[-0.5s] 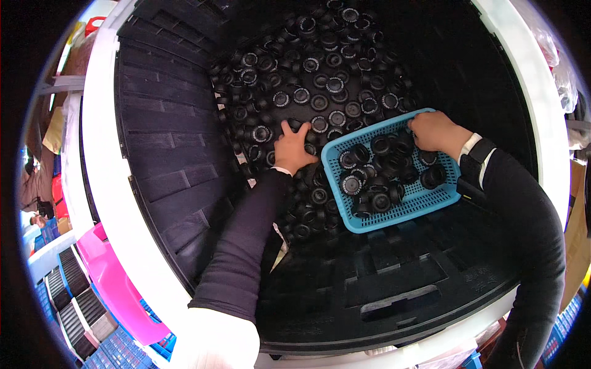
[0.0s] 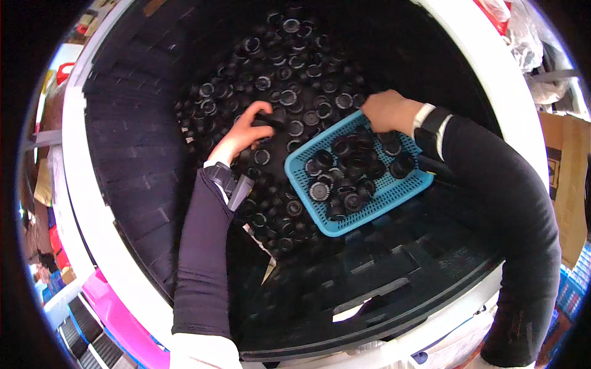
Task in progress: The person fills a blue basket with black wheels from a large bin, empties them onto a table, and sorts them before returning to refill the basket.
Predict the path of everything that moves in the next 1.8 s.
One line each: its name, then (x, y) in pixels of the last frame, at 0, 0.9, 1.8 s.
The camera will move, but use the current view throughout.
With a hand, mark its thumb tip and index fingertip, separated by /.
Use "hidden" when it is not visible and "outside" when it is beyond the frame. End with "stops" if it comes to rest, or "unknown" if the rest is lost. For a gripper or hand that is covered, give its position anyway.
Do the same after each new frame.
handful of black wheels: (266, 124) (252, 153) (274, 149)
handful of black wheels: hidden (300, 72) (282, 113)
left hand: (271, 134)/(269, 116) (271, 166)/(259, 141) (282, 169)/(286, 145)
right hand: (376, 123)/(373, 116) (303, 94)/(296, 67) (293, 127)/(272, 109)

